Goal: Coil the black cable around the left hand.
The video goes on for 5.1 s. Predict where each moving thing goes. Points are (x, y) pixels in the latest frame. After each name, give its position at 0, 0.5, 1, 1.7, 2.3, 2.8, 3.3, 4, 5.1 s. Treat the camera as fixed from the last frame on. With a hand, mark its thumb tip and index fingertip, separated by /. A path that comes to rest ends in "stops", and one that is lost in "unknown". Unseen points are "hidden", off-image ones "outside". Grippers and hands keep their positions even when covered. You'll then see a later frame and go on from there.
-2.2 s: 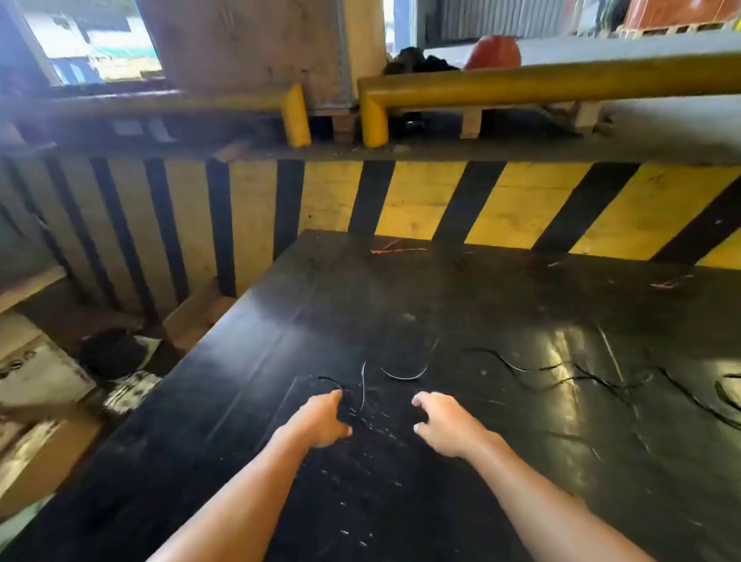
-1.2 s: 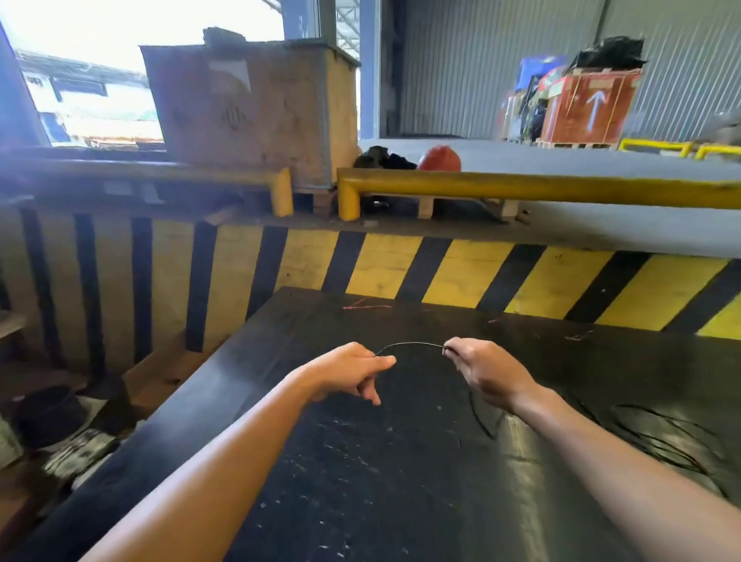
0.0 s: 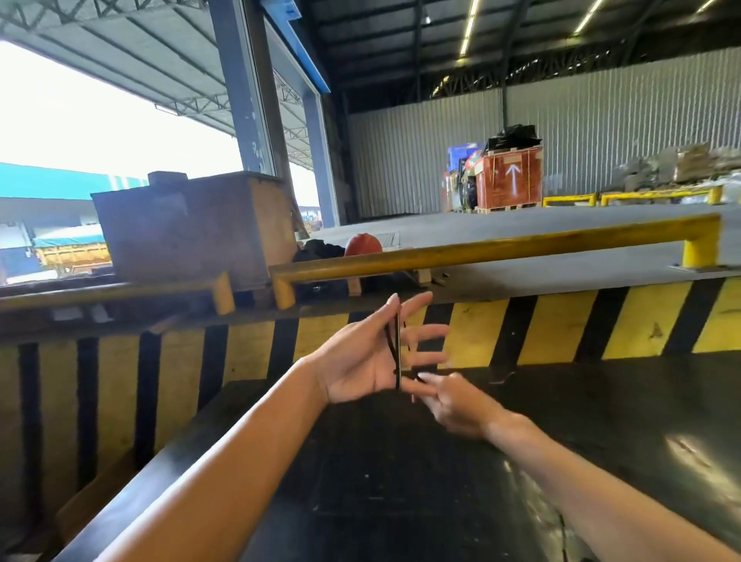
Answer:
black cable: (398, 348) (390, 403) (393, 328) (401, 331) (424, 332) (370, 402) (413, 346) (401, 409) (425, 322)
left hand: (402, 302)/(438, 302) (391, 397)/(390, 422) (395, 282)/(409, 276) (393, 285)/(416, 278) (410, 288)/(452, 291) (391, 367)/(403, 387) (400, 298)/(435, 294) (417, 361)/(452, 382) (405, 275)/(448, 275)
right hand: (414, 388)/(408, 392) (466, 349)/(474, 361) (419, 412)/(427, 424) (410, 430)/(422, 451) (435, 382)/(430, 390) (453, 338)/(460, 340) (416, 392)/(408, 399) (457, 314)/(460, 318) (432, 386)/(435, 404)

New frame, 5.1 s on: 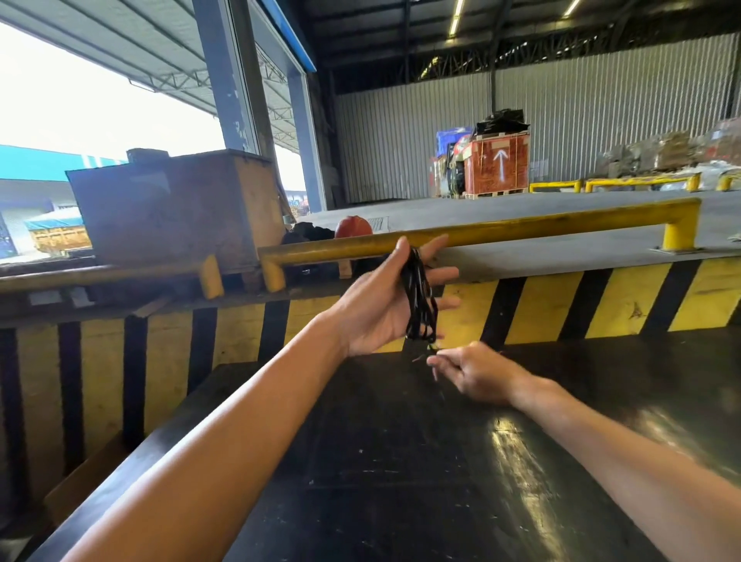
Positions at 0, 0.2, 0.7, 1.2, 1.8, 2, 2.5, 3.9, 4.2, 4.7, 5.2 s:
black cable: (420, 299) (383, 301) (352, 302) (405, 376) (382, 271) (370, 300) (421, 309) (409, 312) (407, 310) (408, 311) (399, 353)
left hand: (406, 247)/(448, 247) (373, 254)/(400, 250) (327, 258)/(343, 257) (430, 331)/(445, 347) (352, 231)/(379, 220) (385, 280)/(389, 285) (420, 253)/(462, 257) (384, 247)/(412, 296) (361, 260)/(399, 294) (367, 260)/(402, 296) (410, 297)/(398, 333)
right hand: (429, 359)/(432, 376) (420, 379)/(430, 394) (421, 403)/(415, 404) (448, 301)/(446, 302) (424, 410)/(429, 422) (437, 365)/(445, 384) (447, 330)/(445, 343) (437, 311)/(419, 318) (436, 309)/(415, 306) (424, 307)/(411, 319) (405, 325)/(401, 341)

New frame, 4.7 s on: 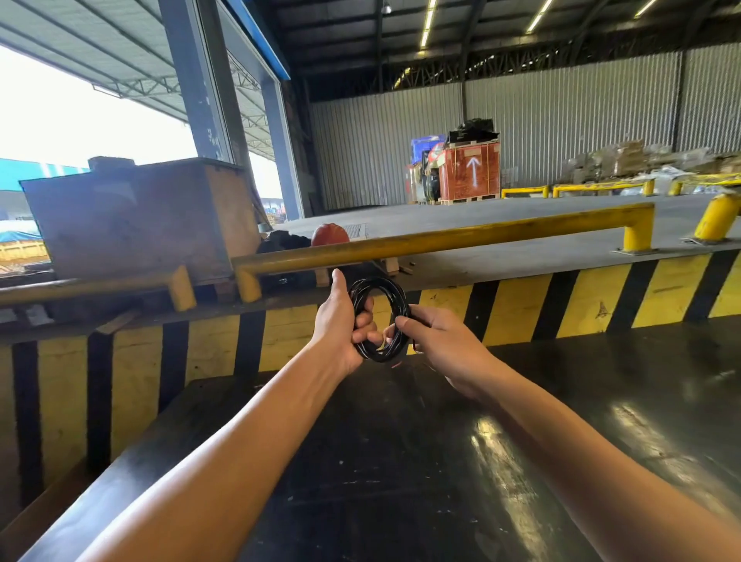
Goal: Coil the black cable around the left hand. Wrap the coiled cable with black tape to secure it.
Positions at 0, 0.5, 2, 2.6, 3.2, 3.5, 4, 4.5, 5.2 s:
black cable: (380, 320) (373, 362) outside (282, 452) (282, 413) (291, 410) (291, 389) (295, 380) (296, 380)
black tape piece with pale backing: hidden hidden outside (322, 385) (316, 357) (337, 323) (326, 335) (300, 338) (300, 341)
left hand: (338, 269)/(374, 305) (381, 306)/(371, 342) outside (310, 389)/(319, 403) (307, 349)/(311, 372) (313, 346)/(315, 370) (297, 326)/(300, 349) (288, 321)/(300, 338) (285, 323)/(295, 346)
right hand: (396, 315)/(383, 327) (377, 333)/(374, 350) outside (320, 385)/(323, 377) (320, 351)/(316, 354) (359, 311)/(346, 321) (342, 328)/(337, 335) (293, 335)/(300, 339) (285, 340)/(300, 332)

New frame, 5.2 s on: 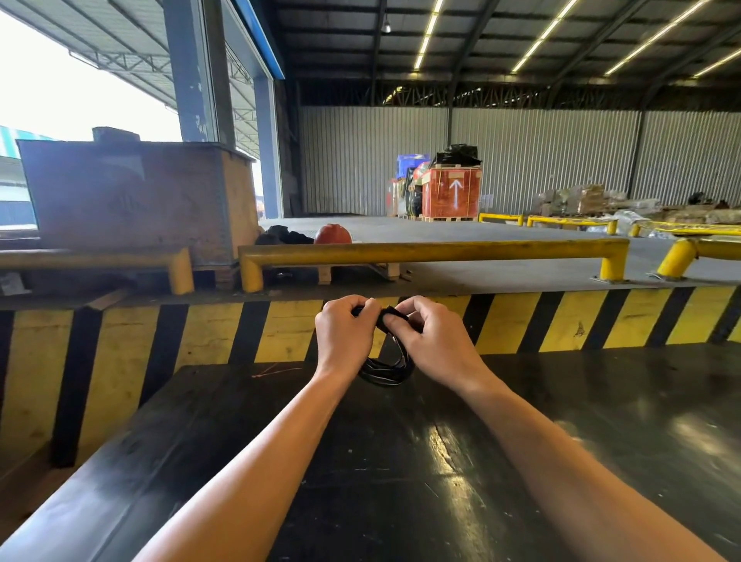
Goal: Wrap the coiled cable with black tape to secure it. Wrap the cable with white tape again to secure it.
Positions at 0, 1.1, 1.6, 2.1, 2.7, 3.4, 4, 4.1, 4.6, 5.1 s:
black cable: (384, 350) (417, 374) outside outside (451, 528) (415, 508) (421, 486) (415, 471) (450, 460) (491, 453)
black tape piece with pale backing: (389, 316) hidden outside outside (485, 536) (437, 532) (448, 513) (443, 497) (483, 491) (527, 491)
white and black tape piece: outside outside outside outside (468, 472) (462, 481) (507, 428) (505, 421) (508, 428) (553, 428)
left hand: (372, 299)/(380, 321) (408, 387)/(407, 361) (363, 548)/(356, 537) outside (458, 480)/(469, 481) (433, 459)/(444, 474) (439, 436)/(445, 448) (431, 424)/(440, 433) (464, 413)/(469, 417) (492, 442)/(493, 417)
right hand: (384, 312)/(389, 309) (438, 335)/(436, 345) outside outside (464, 454)/(470, 453) (451, 478)/(448, 470) (508, 415)/(497, 418) (505, 417)/(498, 413) (495, 426)/(503, 430) (513, 434)/(527, 422)

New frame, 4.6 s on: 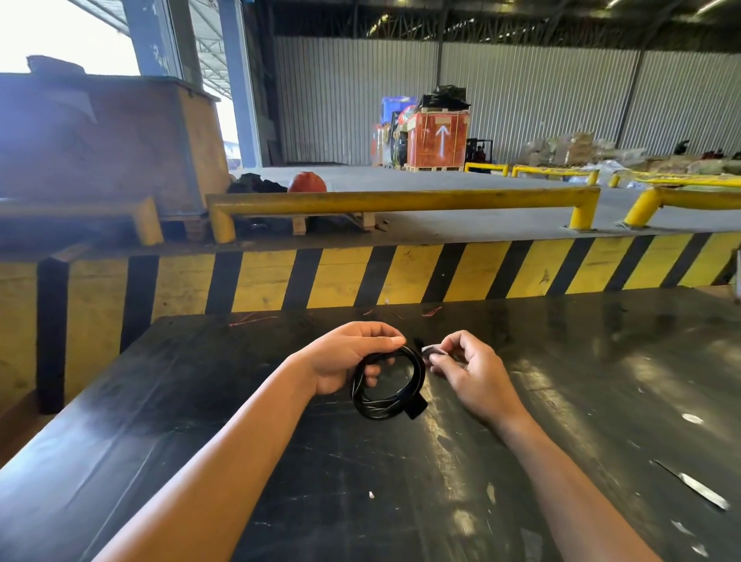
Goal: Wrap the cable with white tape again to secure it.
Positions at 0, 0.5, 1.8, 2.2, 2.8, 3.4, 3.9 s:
black cable: (388, 382) (424, 375) (419, 372) (425, 388) (420, 400) (423, 402) (424, 388)
black tape piece with pale backing: (415, 406) (451, 404) (438, 408) (419, 420) (394, 426) (393, 427) (393, 405)
white and black tape piece: (432, 351) (469, 349) (431, 366) (439, 364) (442, 378) (440, 372) (450, 357)
left hand: (402, 342)/(408, 346) (422, 365)/(429, 346) (408, 361)/(416, 347) (418, 381)/(430, 352) (422, 388)/(418, 325) (426, 389)/(418, 327) (425, 379)/(425, 339)
right hand: (431, 353)/(436, 356) (446, 359)/(458, 349) (423, 371)/(427, 368) (440, 362)/(440, 361) (438, 374)/(433, 366) (437, 366)/(432, 369) (446, 354)/(437, 358)

